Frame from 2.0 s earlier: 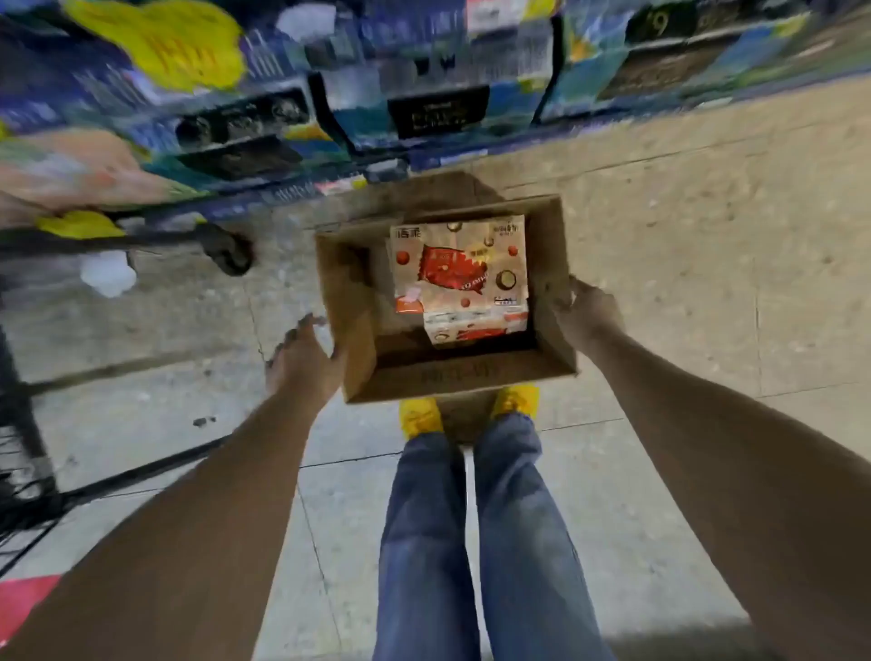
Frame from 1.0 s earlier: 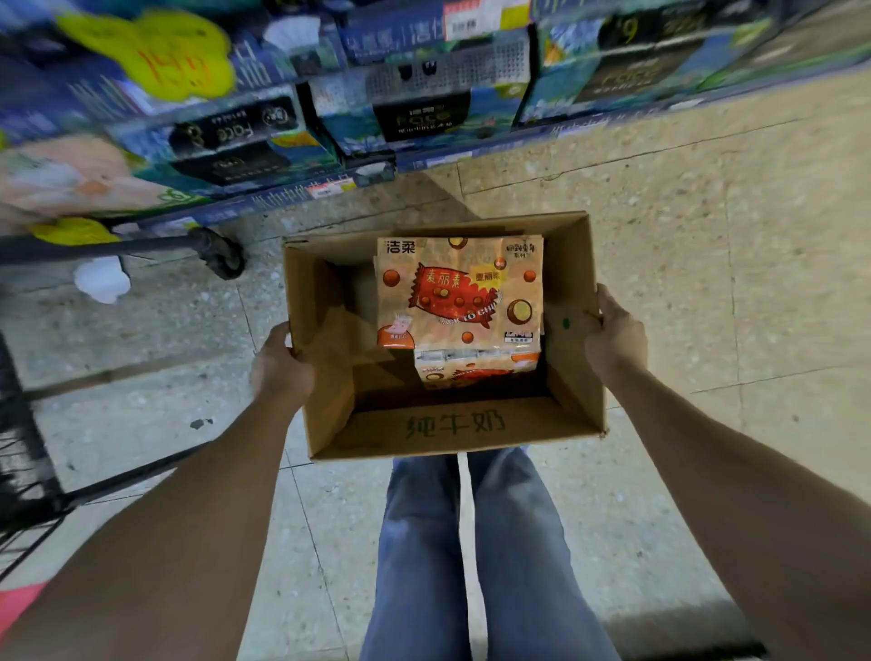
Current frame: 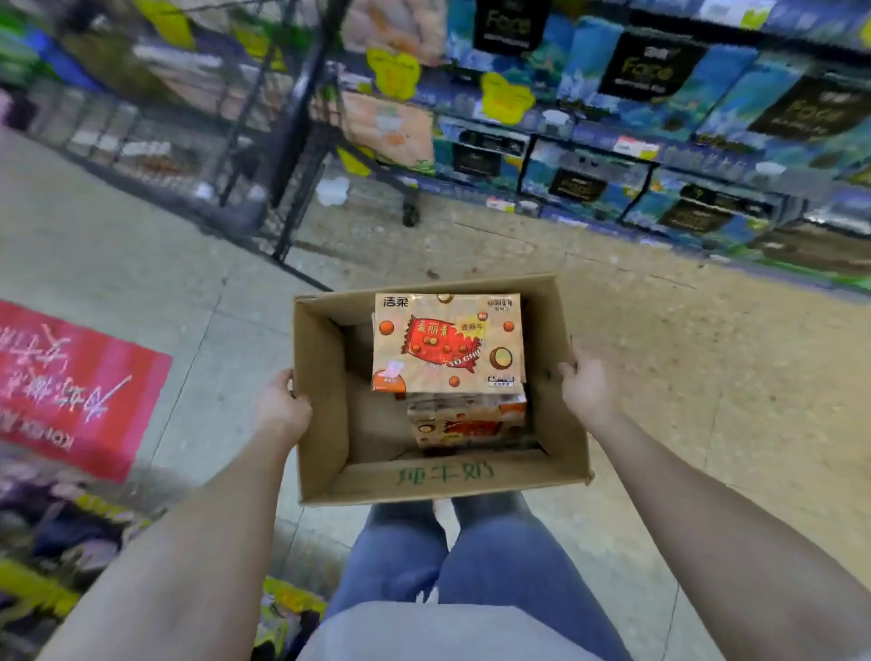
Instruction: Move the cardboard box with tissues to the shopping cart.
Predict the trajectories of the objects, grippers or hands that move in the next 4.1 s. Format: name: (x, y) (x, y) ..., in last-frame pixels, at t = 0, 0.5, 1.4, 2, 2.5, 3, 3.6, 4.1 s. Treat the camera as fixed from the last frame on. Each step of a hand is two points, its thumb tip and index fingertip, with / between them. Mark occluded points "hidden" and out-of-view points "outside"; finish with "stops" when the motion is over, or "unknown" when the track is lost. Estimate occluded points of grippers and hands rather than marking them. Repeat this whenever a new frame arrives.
open brown cardboard box: (438, 393) (233, 480) outside outside outside outside (136, 62) (183, 113)
tan tissue pack with red candy print: (448, 343) (213, 426) outside outside outside outside outside (181, 52)
tan tissue pack with red candy print: hidden hidden outside outside outside outside (103, 22) (158, 77)
tan tissue pack with red candy print: (467, 420) (283, 492) outside outside outside outside (146, 100) (193, 141)
left hand: (302, 397)/(297, 373) (78, 562)/(67, 534) outside outside outside outside outside (60, 45)/(78, 42)
right hand: (563, 364)/(573, 340) (342, 395)/(344, 361) outside outside outside outside (210, 38)/(232, 34) (250, 93)/(263, 92)

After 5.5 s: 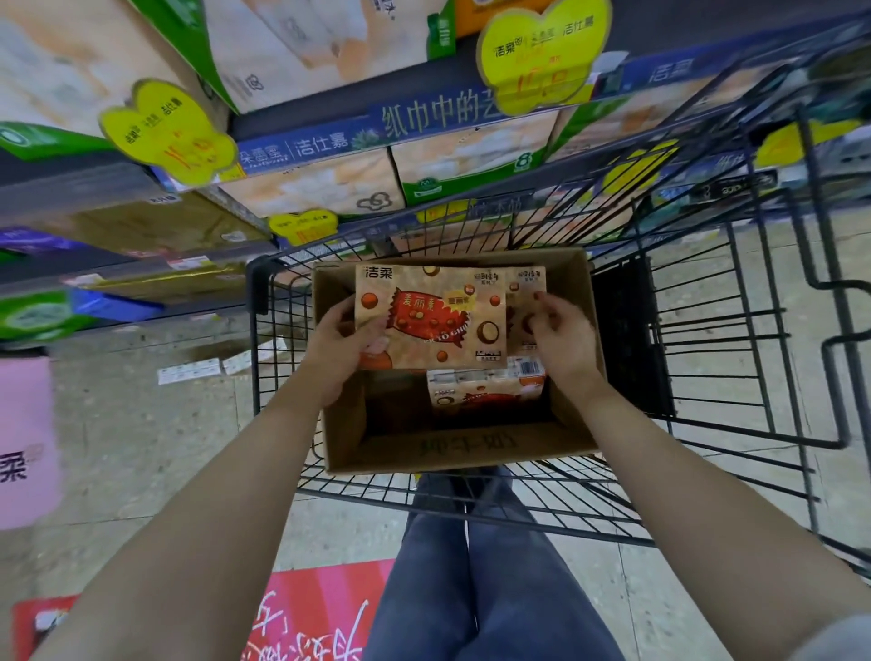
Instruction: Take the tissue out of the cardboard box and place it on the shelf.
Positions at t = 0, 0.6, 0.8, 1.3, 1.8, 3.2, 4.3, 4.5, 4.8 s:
tan tissue pack with red candy print: (430, 316) (404, 324) (392, 328) (243, 339) outside hidden hidden hidden hidden
tan tissue pack with red candy print: (523, 308) (510, 311) (507, 313) (447, 276) (38, 322) hidden hidden hidden hidden
left hand: (386, 320)/(359, 298) (361, 338)/(348, 320) (346, 347)/(333, 323) (171, 390)/(163, 347) outside unknown
right hand: (533, 312)/(532, 291) (513, 321)/(542, 308) (512, 330)/(526, 314) (479, 298)/(491, 265) (58, 385)/(73, 285) unknown

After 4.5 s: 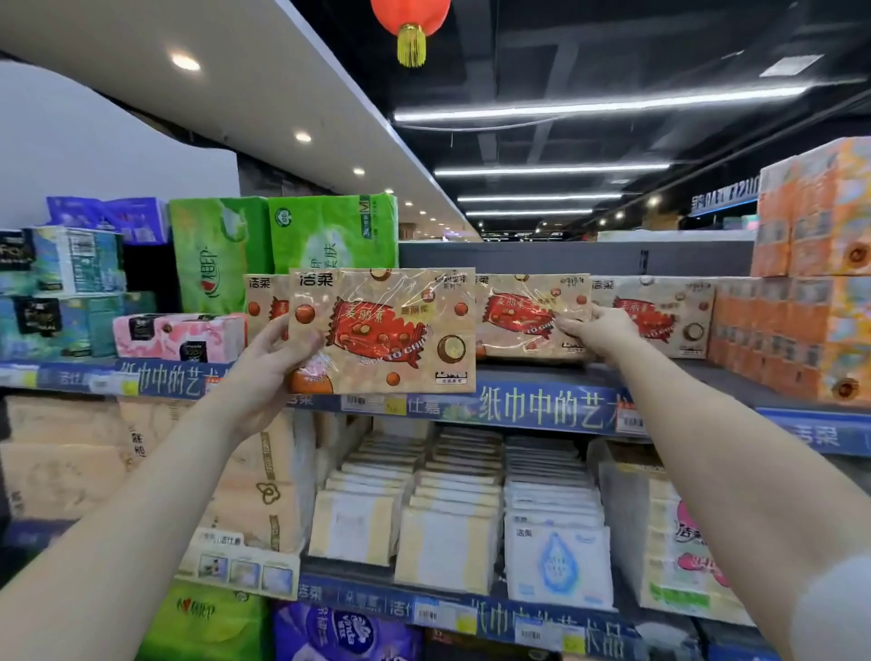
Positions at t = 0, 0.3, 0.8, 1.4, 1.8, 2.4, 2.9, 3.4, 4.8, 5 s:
tan tissue pack with red candy print: (382, 331) (395, 307) (426, 303) (566, 284) (642, 318) (653, 322) stops
tan tissue pack with red candy print: (528, 318) (529, 317) (541, 316) (509, 322) stops
left hand: (325, 340)/(309, 322) (333, 314)/(330, 296) (368, 310)/(356, 289) (510, 286)/(488, 271) (597, 309)/(571, 292) (592, 331)/(578, 310) (591, 334)/(578, 303) (595, 332)/(578, 299) (635, 321)/(621, 292) (660, 341)/(639, 307)
right hand: (556, 312)/(579, 310) (553, 320)/(563, 318) (540, 322)/(568, 329) (634, 294)/(633, 271) (717, 325)/(718, 300) (712, 340)/(731, 298) (708, 338)/(722, 305) (692, 339)/(712, 300) (689, 331)/(692, 295) (720, 351)/(716, 315)

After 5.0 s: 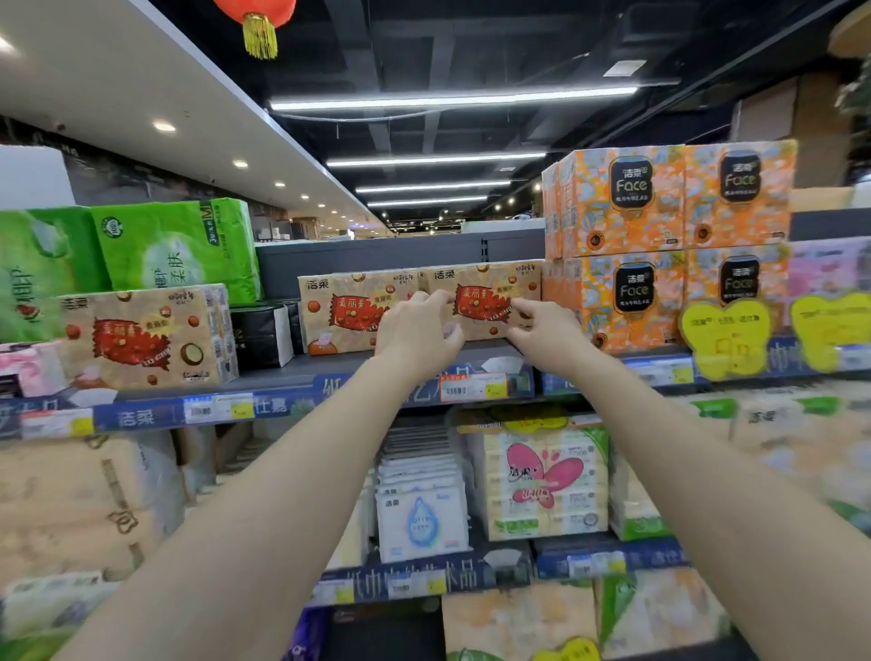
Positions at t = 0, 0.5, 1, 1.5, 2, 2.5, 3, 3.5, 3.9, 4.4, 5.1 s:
left hand: (461, 320)/(449, 293) (618, 651)/(593, 588) outside outside outside outside outside outside outside outside outside
right hand: (508, 324)/(508, 294) outside/(718, 642) outside outside outside outside outside outside outside outside outside

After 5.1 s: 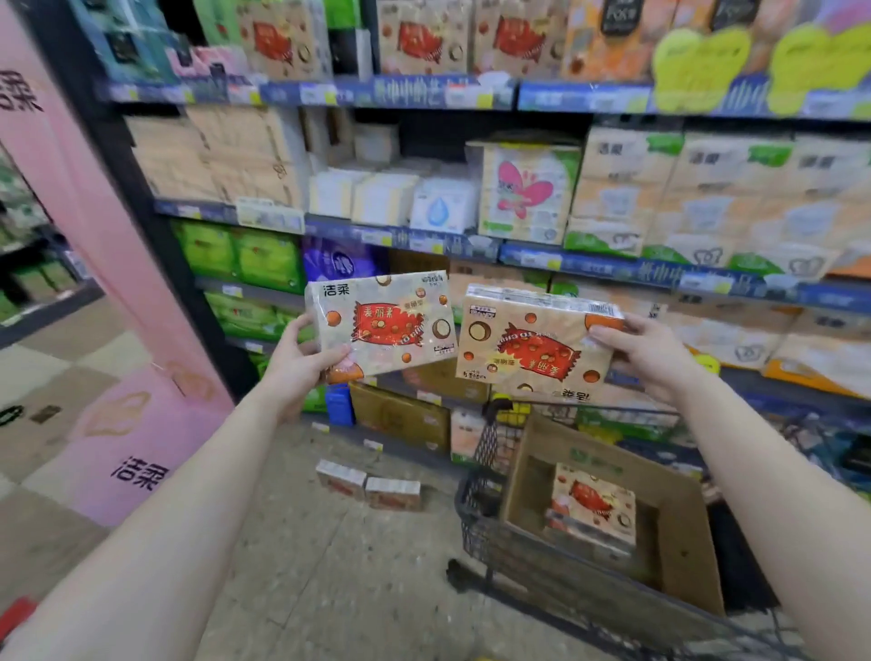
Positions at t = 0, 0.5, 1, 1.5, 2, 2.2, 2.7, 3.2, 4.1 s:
cream tissue pack with red candy print: (382, 324) (349, 189) (335, 111) (297, 63) (286, 43) (288, 33) (299, 17) (331, 9) (423, 7)
tan tissue pack with red candy print: (536, 348) (478, 189) (431, 91) (377, 27) (356, 5) (362, 13) (395, 37) (416, 42) (388, 29)
left hand: (350, 355)/(321, 322) (318, 213)/(293, 185) (306, 130)/(287, 104) (264, 80)/(253, 50) (253, 56)/(250, 30) (254, 49)/(252, 24) (267, 33)/(259, 5) (299, 32)/(289, 2) (388, 26)/outside
right hand: (586, 333)/(588, 325) (523, 162)/(530, 158) (466, 57)/(487, 65) outside outside outside (427, 48)/(451, 11) (447, 50)/(472, 12) (445, 7)/outside

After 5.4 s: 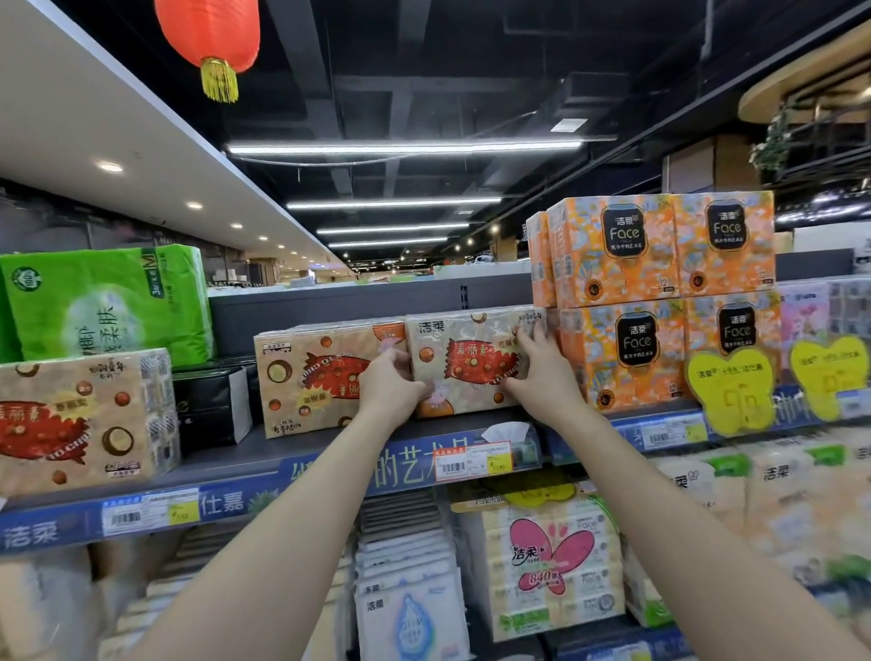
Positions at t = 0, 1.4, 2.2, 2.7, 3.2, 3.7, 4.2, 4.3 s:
left hand: (433, 385)/(413, 360) (436, 385)/(417, 358) (444, 373)/(425, 345) (611, 614)/(592, 556) outside outside outside outside
right hand: (503, 378)/(523, 322) (513, 379)/(503, 337) (506, 372)/(502, 340) (652, 624)/(640, 555) outside outside outside outside

